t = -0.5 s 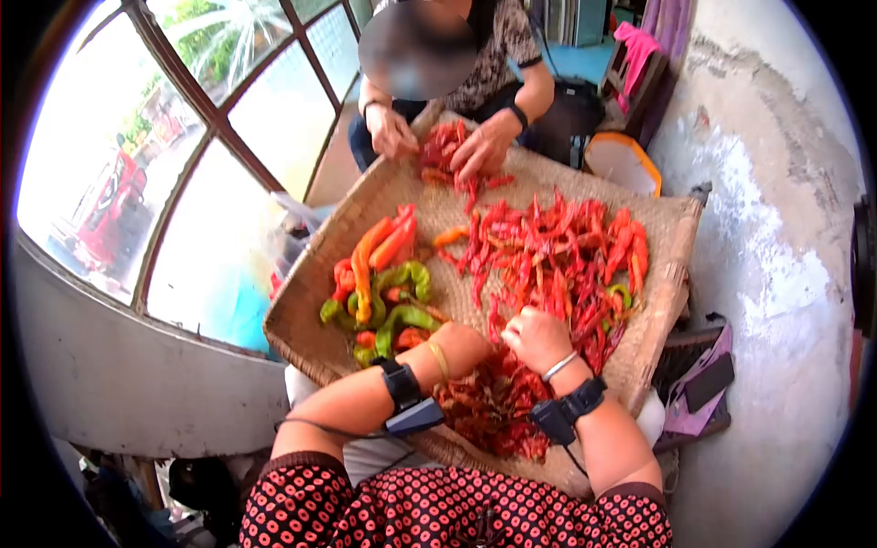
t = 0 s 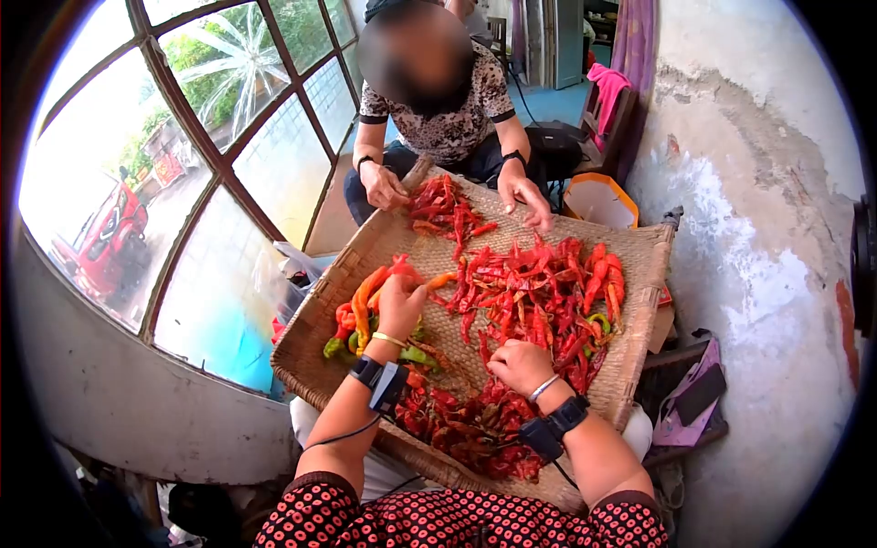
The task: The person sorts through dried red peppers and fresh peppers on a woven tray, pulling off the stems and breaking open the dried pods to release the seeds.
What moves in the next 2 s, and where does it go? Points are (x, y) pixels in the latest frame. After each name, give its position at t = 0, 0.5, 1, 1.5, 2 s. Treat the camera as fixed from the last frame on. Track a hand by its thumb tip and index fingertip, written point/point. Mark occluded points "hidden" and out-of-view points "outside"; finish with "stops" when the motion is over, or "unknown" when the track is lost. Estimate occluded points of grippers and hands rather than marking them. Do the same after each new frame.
orange-red pepper: (401, 267) (467, 324) (434, 273) stops
dried red pepper: (486, 353) (482, 372) hidden hidden hidden
left hand: (419, 284)/(417, 278) (470, 320)/(469, 322) (469, 340)/(469, 333) (465, 337)/(463, 331) (461, 361)/(461, 352)
right hand: (492, 360)/(497, 359) (480, 380)/(477, 367) (454, 438)/(448, 433) (472, 393)/(472, 393) (499, 346)/(501, 332)

